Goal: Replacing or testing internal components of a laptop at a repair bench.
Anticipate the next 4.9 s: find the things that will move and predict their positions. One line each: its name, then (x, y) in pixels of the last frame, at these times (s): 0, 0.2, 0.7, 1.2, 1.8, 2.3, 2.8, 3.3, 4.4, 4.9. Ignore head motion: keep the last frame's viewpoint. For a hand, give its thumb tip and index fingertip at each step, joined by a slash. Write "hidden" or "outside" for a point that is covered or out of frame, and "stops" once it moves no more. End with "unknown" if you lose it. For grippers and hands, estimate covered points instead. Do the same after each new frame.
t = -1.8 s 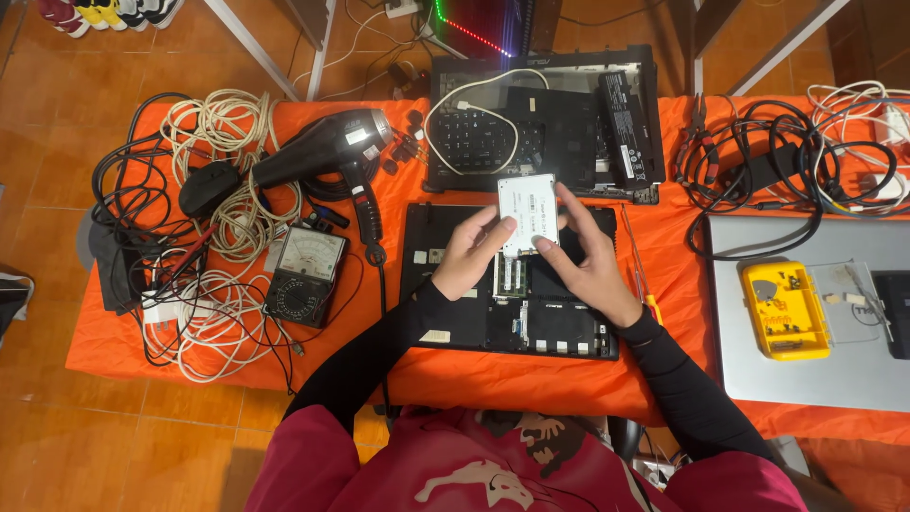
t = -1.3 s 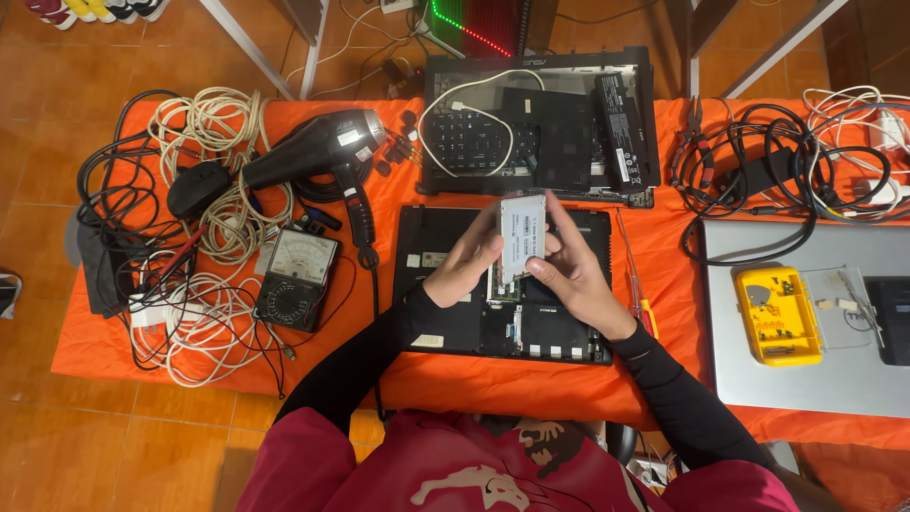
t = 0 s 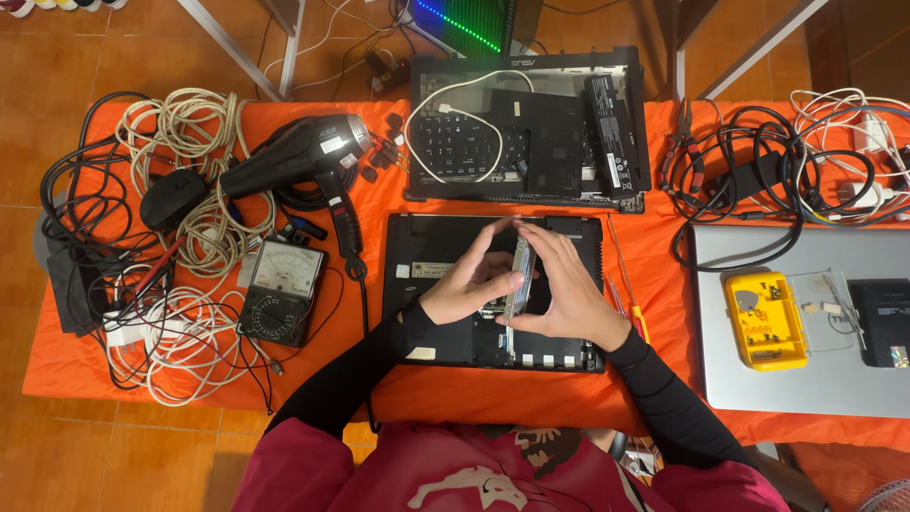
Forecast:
silver SSD with white label: (522, 276) (523, 277) (522, 284) (523, 286) (534, 282) (555, 260) (587, 243) (558, 248) (553, 266) (553, 266)
dark gray drive caddy: (515, 274) (516, 275) (513, 280) (514, 282) (510, 264) (503, 236) (486, 220) (468, 209) (268, 208) (250, 214)
left hand: (519, 278)/(516, 217) (519, 278)/(518, 221) (523, 291)/(523, 225) (522, 290)/(523, 222) (519, 280)/(513, 208) (482, 231)/(512, 208) (452, 208)/(502, 204) (434, 201)/(486, 193) (234, 231)/(221, 187) (221, 238)/(207, 192)
right hand: (502, 325)/(519, 227) (501, 325)/(521, 230) (503, 327)/(522, 237) (509, 327)/(524, 239) (511, 307)/(541, 232) (516, 299)/(572, 221) (555, 285)/(610, 189) (544, 286)/(569, 196) (389, 206)/(406, 172) (331, 201)/(363, 196)

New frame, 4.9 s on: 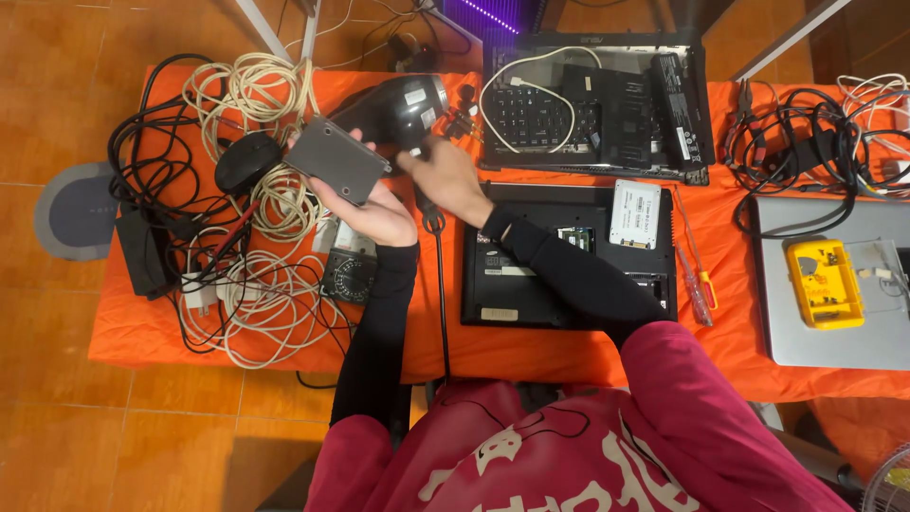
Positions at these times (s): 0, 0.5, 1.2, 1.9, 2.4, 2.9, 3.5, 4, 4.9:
dark gray drive caddy: (337, 162) (337, 155) (460, 141) (471, 125) (475, 141) (497, 138) (482, 139) stops
black hair dryer: (391, 114) (533, 74) (648, 154) (637, 160) (646, 145) (652, 141) (654, 138) (656, 136) (648, 137)
left hand: (313, 182)/(294, 139) (315, 175)/(303, 136) (449, 161)/(423, 110) (474, 166)/(463, 123) (466, 179)/(469, 156) (496, 174)/(480, 124) (495, 161)/(456, 111) (489, 166)/(447, 120) (492, 169)/(449, 127)
right hand: (400, 159)/(424, 159) (532, 140)/(531, 122) (622, 206)/(624, 204) (613, 213)/(615, 217) (613, 200)/(614, 200) (617, 196)/(618, 195) stops

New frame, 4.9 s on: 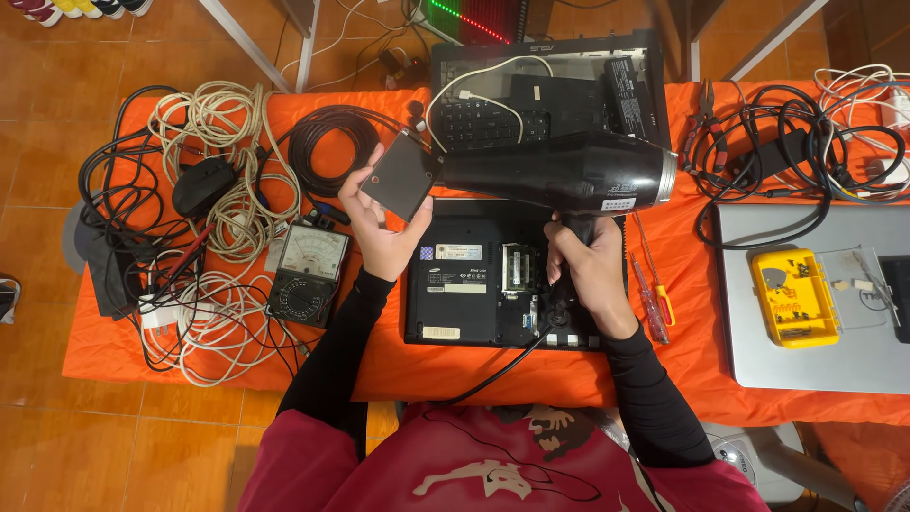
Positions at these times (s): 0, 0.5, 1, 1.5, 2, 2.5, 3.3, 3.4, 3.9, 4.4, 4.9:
silver SSD with white label: hidden hidden hidden (604, 228) (604, 228) (604, 228) (604, 228) (604, 228) (604, 228) (602, 200) (530, 212)
dark gray drive caddy: (401, 176) (412, 176) (420, 184) (412, 168) (478, 121) (560, 95) (592, 129) stops
black hair dryer: (569, 174) (570, 176) (572, 174) (599, 176) (804, 230) (819, 254) (822, 286) (823, 287) (821, 307) (833, 322) (818, 314)
left hand: (428, 203)/(375, 166) (436, 203)/(393, 171) (444, 214)/(400, 165) (411, 189)/(387, 147) (452, 129)/(471, 111) (577, 96)/(562, 88) (545, 275)/(538, 247) (548, 300)/(544, 281) (540, 296)/(532, 279) (609, 213)/(585, 160) (531, 219)/(523, 163)
right hand: (551, 227)/(552, 224) (550, 228)/(551, 225) (551, 227)/(552, 223) (574, 230)/(576, 227) (731, 271)/(730, 266) (754, 287)/(753, 285) (757, 318)/(757, 317) (756, 324)/(757, 322) (758, 341)/(765, 338) (760, 349)/(768, 348) (749, 348)/(755, 343)

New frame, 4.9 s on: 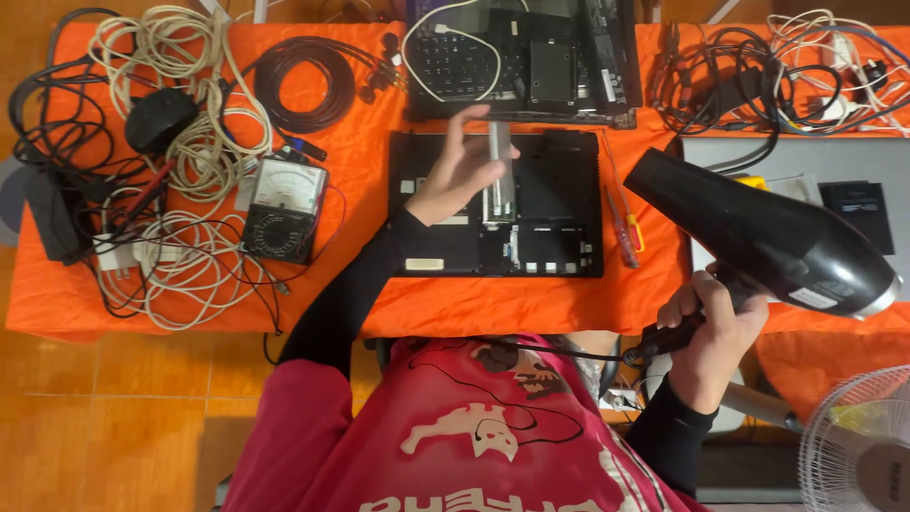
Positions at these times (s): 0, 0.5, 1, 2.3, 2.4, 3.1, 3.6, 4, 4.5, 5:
silver SSD with white label: (499, 154) (461, 133) (461, 129) (450, 127) (450, 127) (448, 134) (447, 139) (450, 139) stops
black hair dryer: (761, 239) (672, 226) (651, 227) (634, 215) (635, 217) (627, 222) stops
left hand: (500, 167)/(490, 112) (451, 136)/(461, 98) (452, 131)/(462, 100) (432, 119)/(449, 82) (431, 119)/(450, 86) (419, 113)/(466, 95) (421, 116)/(469, 99) (424, 117)/(471, 101) (429, 122)/(476, 117) (432, 124)/(463, 92)
right hand: (703, 277)/(707, 273) (621, 262)/(621, 262) (604, 263)/(603, 255) (595, 254)/(594, 248) (593, 254)/(593, 249) (584, 258)/(583, 263) stops

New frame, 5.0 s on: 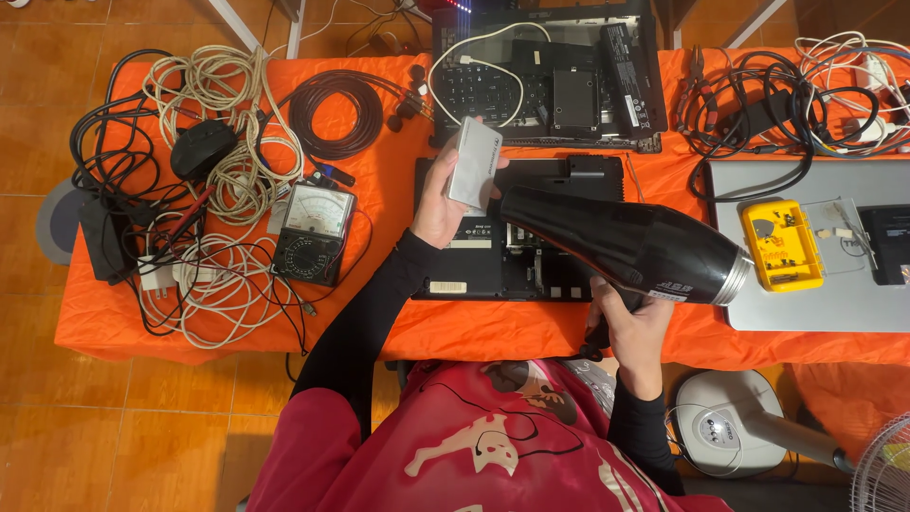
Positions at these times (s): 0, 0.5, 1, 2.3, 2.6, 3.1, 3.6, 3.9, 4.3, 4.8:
silver SSD with white label: (473, 164) (495, 177) (502, 184) (493, 197) (487, 196) (481, 171) (482, 160) stops
black hair dryer: (640, 249) (641, 252) (653, 246) (667, 235) (662, 235) (645, 239) (635, 244) (633, 245) (635, 245) (640, 243)
left hand: (451, 150)/(480, 120) (479, 170)/(499, 132) (496, 187)/(507, 135) (478, 184)/(520, 157) (467, 175)/(516, 154) (457, 161)/(482, 129) (465, 154)/(478, 123) (472, 159)/(492, 139) (480, 159)/(489, 149) (440, 147)/(486, 132)
right hand: (598, 281)/(597, 284) (598, 282)/(599, 281) (605, 281)/(607, 274) (621, 271)/(620, 274) (617, 271)/(618, 270) (604, 274)/(605, 271) (595, 279)/(596, 279) (593, 279)/(595, 280) (596, 279)/(598, 281) (601, 278)/(602, 272)

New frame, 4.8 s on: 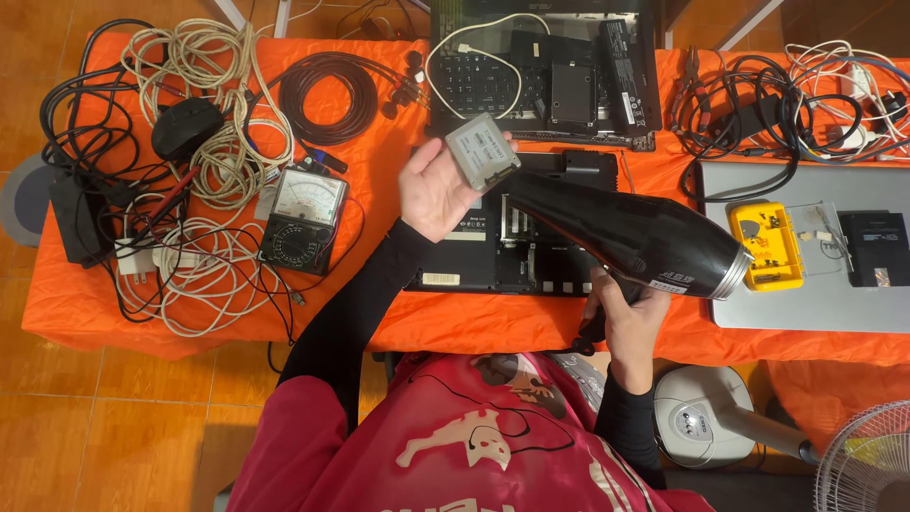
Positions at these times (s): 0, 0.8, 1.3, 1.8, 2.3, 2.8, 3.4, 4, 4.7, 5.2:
silver SSD with white label: (482, 152) (484, 145) (490, 150) (489, 150) (495, 158) stops
left hand: (441, 137)/(488, 123) (461, 139)/(490, 120) (480, 154)/(499, 124) (476, 153)/(499, 128) (482, 161)/(505, 136) (483, 163)/(509, 138) (485, 167)/(509, 138) stops

